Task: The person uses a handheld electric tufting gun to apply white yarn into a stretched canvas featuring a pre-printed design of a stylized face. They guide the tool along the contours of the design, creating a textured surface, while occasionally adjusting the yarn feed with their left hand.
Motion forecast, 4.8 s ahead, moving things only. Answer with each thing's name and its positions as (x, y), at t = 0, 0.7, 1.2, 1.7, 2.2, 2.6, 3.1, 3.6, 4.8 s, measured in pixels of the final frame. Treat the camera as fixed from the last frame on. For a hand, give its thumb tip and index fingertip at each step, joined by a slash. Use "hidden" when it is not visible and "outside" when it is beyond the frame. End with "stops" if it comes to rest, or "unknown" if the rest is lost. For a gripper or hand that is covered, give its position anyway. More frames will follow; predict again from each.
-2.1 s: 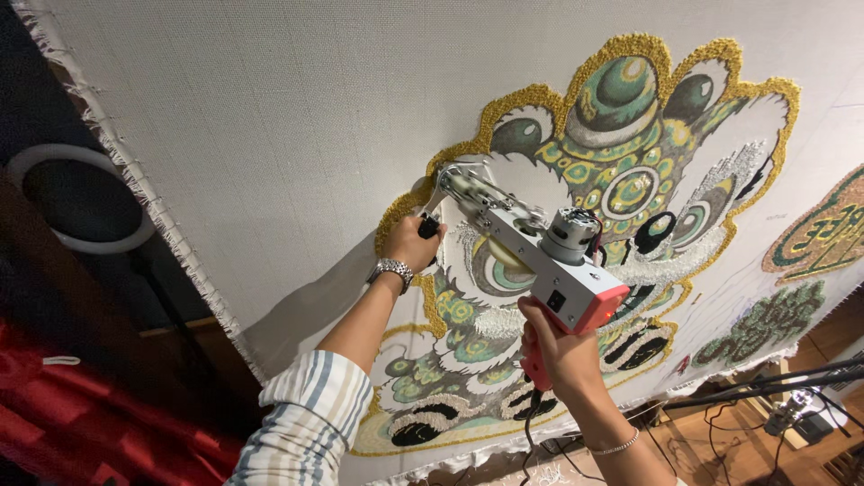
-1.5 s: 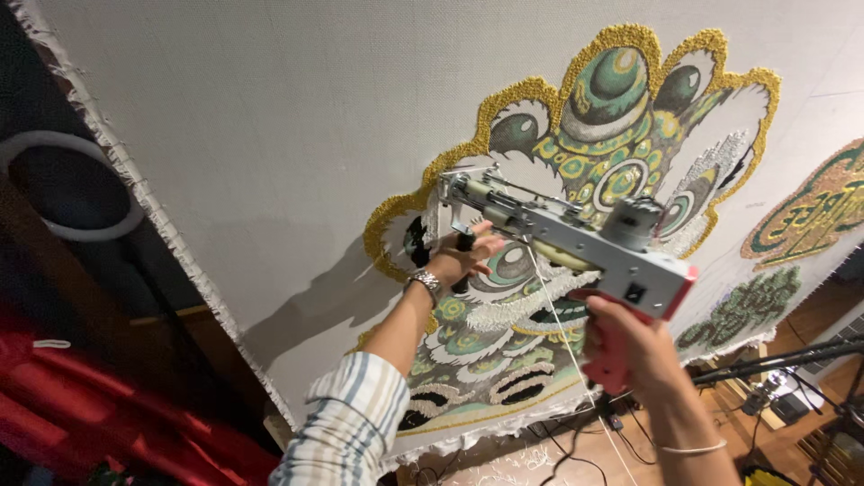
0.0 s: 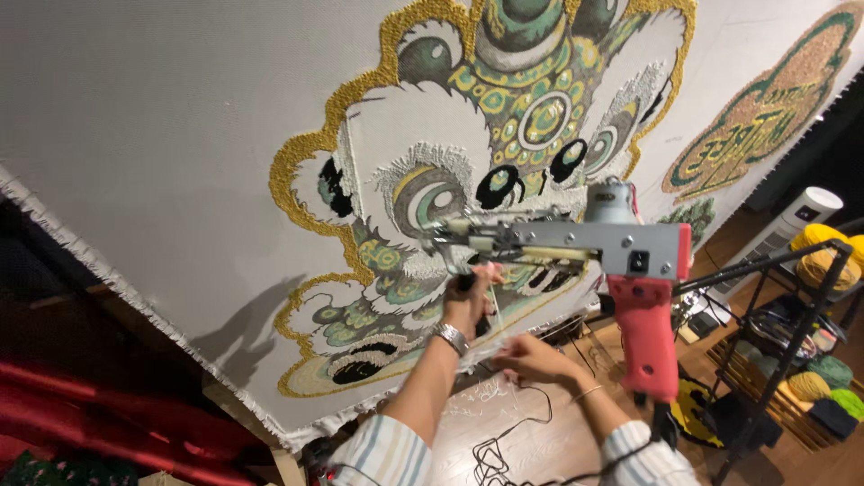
grey and red tufting gun: (594, 247) (461, 240) (434, 292) (434, 293) (507, 259) (528, 269) (537, 278) (527, 285) (486, 281)
white yarn strand: (497, 321) (595, 369) (666, 253) (548, 312) (447, 328) (433, 351) (436, 359) (423, 358) (402, 357)
left hand: (490, 266)/(498, 275) (396, 264)/(402, 267) (374, 299)/(378, 295) (366, 297)/(366, 294) (421, 275)/(420, 275) (440, 288)/(446, 285) (443, 293)/(445, 298) (440, 287)/(439, 292) (416, 283)/(415, 288)
right hand: (497, 361)/(505, 367) (760, 269)/(734, 273) (651, 140)/(632, 146) (564, 273)/(560, 267) (569, 301)/(534, 303) (573, 294)/(547, 313) (572, 305)/(548, 321) (548, 312)/(534, 328) (497, 305)/(493, 319)

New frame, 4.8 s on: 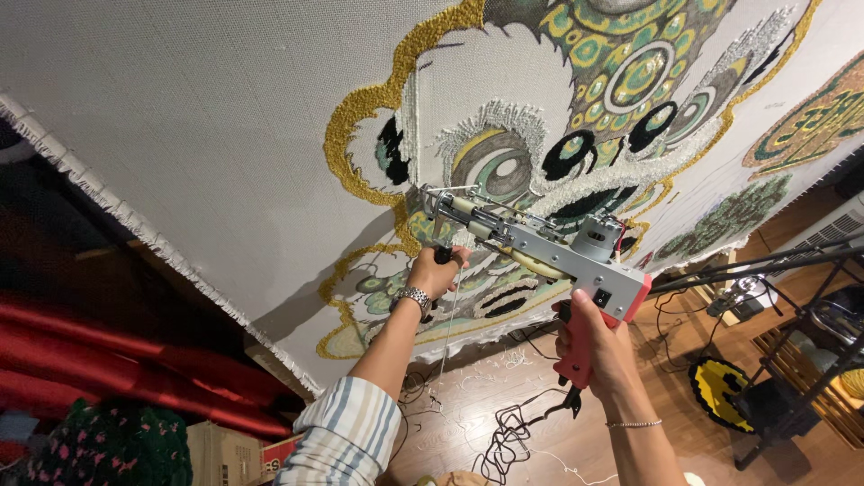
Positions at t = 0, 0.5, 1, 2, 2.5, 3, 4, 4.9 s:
grey and red tufting gun: (556, 259) (555, 260) (554, 257) (518, 248) (515, 250) (520, 250) (509, 252) (509, 245)
white yarn strand: (448, 331) (447, 332) (449, 331) (440, 308) (437, 305) (440, 306) (446, 294) (442, 295)
left hand: (468, 251)/(464, 255) (468, 252)/(463, 259) (466, 253)/(463, 258) (444, 225)/(441, 239) (446, 224)/(438, 228) (461, 233)/(457, 237) (438, 214)/(433, 241) (437, 207)/(431, 234)
right hand: (579, 294)/(566, 306) (578, 296)/(573, 305) (575, 292)/(571, 302) (513, 282)/(519, 289) (510, 288)/(505, 290) (516, 288)/(511, 290) (498, 292)/(501, 302) (502, 288)/(505, 308)

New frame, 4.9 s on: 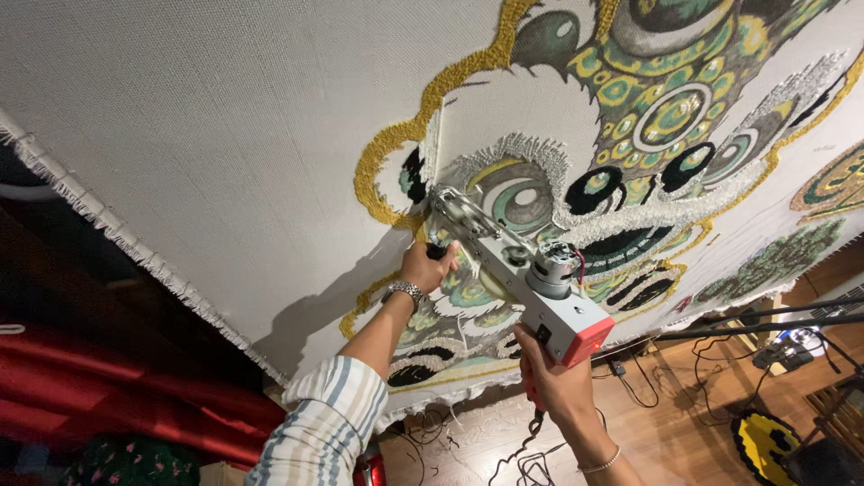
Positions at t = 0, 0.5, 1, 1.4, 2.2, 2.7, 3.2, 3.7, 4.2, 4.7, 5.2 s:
grey and red tufting gun: (529, 286) (530, 284) (533, 279) (536, 275) (537, 258) (545, 252) (554, 245) (555, 238) (558, 234) (559, 232) (563, 226)
white yarn strand: (460, 331) (474, 326) (471, 322) (466, 328) (491, 318) (492, 321) (491, 316) (517, 300) (518, 278) (520, 255) (509, 262)
left hand: (459, 244)/(452, 270) (457, 242)/(449, 268) (457, 238)/(448, 262) (455, 235)/(443, 259) (451, 223)/(443, 248) (453, 217)/(442, 241) (454, 209)/(441, 238) (452, 203)/(439, 232) (452, 199)/(439, 225) (453, 196)/(441, 224) (454, 188)/(441, 218)
right hand: (520, 331)/(523, 350) (519, 332)/(521, 346) (521, 327)/(525, 344) (522, 324)/(523, 339) (521, 309)/(524, 327) (528, 307)/(528, 318) (535, 299)/(530, 311) (533, 299)/(534, 313) (540, 294)/(538, 309) (542, 295)/(542, 299) (545, 289)/(539, 303)

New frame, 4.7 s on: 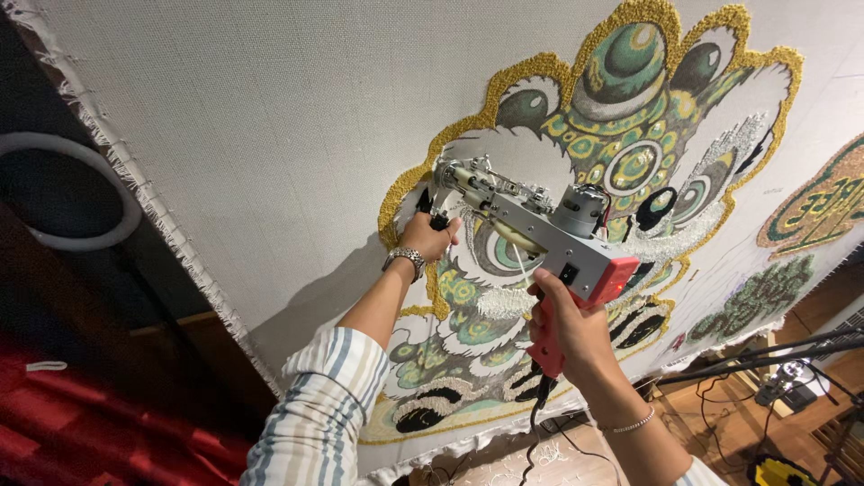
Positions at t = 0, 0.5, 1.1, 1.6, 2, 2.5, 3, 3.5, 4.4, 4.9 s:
grey and red tufting gun: (551, 236) (554, 230) (557, 226) (558, 225) (571, 233) (632, 251) (639, 292) (602, 337) (579, 336) (570, 329)
white yarn strand: (521, 267) (512, 272) (541, 256) (588, 424) (508, 368) (549, 338) (533, 370) (515, 401) (496, 411) (495, 405)
left hand: (461, 221)/(452, 244) (463, 213)/(453, 239) (464, 207)/(456, 233) (462, 204)/(456, 228) (488, 225)/(480, 216) (531, 246)/(518, 230) (537, 288)/(535, 293) (511, 332)/(514, 339) (492, 341)/(493, 346) (487, 334)/(484, 342)
right hand: (542, 276)/(542, 283) (544, 269)/(540, 285) (547, 263)/(545, 275) (544, 263)/(540, 282) (569, 279)/(551, 285) (649, 300)/(613, 301) (663, 342)/(630, 344) (621, 382)/(598, 381) (595, 374)/(575, 380) (581, 365)/(562, 372)

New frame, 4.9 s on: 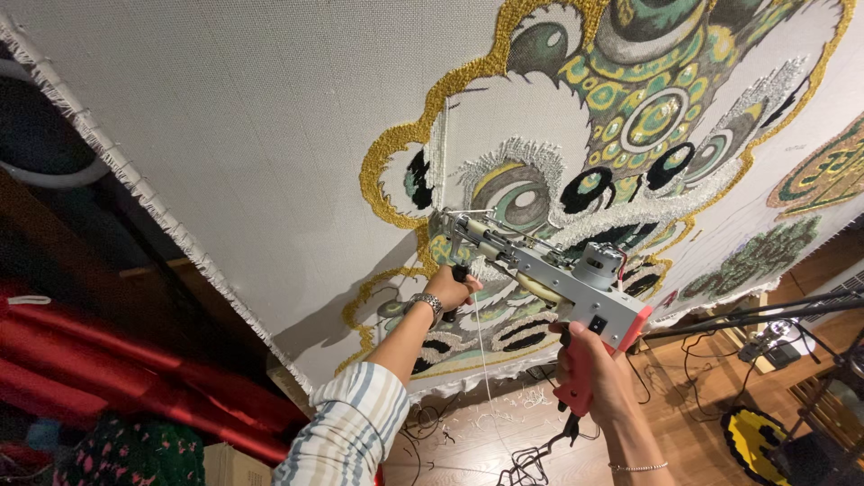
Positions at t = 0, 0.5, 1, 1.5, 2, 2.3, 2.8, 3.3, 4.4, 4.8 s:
grey and red tufting gun: (567, 285) (546, 281) (524, 280) (523, 281) (522, 276) (524, 273) (526, 266) (529, 263) (596, 265) (636, 286)
white yarn strand: (482, 354) (488, 341) (487, 334) (490, 334) (475, 329) (473, 325) (477, 320) (496, 311) (505, 321) (505, 334)
left hand: (479, 283)/(474, 291) (472, 271)/(468, 274) (435, 256)/(422, 266) (427, 256)/(418, 259) (426, 249)/(415, 254) (425, 245)/(415, 251) (425, 236)/(416, 242) (427, 231)/(418, 239) (509, 244)/(502, 240) (523, 256)/(520, 254)
right hand: (576, 328)/(554, 331) (546, 320)/(537, 325) (518, 318)/(522, 332) (513, 317)/(518, 339) (514, 313)/(517, 334) (513, 310)/(517, 331) (516, 304)/(519, 323) (517, 301)/(517, 312) (605, 316)/(590, 310) (646, 340)/(610, 327)

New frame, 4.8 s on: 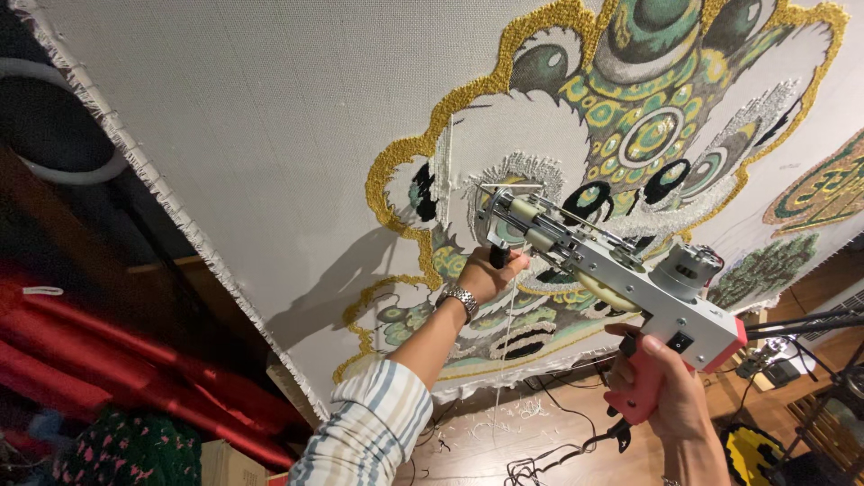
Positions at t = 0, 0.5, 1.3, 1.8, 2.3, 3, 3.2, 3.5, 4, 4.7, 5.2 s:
grey and red tufting gun: (637, 290) (596, 305) (579, 298) (570, 296) (592, 304) (584, 299) (583, 298) (576, 290) (542, 284) (535, 284) (538, 278)
white yarn strand: (508, 337) (486, 363) (477, 364) (474, 362) (482, 365) (477, 361) (478, 361) (478, 355) (472, 340) (479, 338) (510, 337)
left hand: (527, 261)/(523, 259) (501, 292)/(501, 297) (490, 296)/(485, 301) (488, 289)/(485, 292) (499, 296)/(503, 296) (499, 290)/(489, 294) (497, 288)/(490, 294) (491, 283)/(487, 284) (471, 267)/(464, 276) (436, 261)/(424, 266) (438, 255)/(426, 259)
right hand: (647, 342)/(612, 330) (609, 350)/(580, 346) (590, 340)/(564, 342) (578, 335)/(557, 338) (607, 344)/(585, 348) (596, 341)/(570, 342) (594, 337)/(569, 340) (585, 328)/(561, 332) (540, 320)/(537, 324) (527, 318)/(534, 337) (530, 315)/(534, 330)

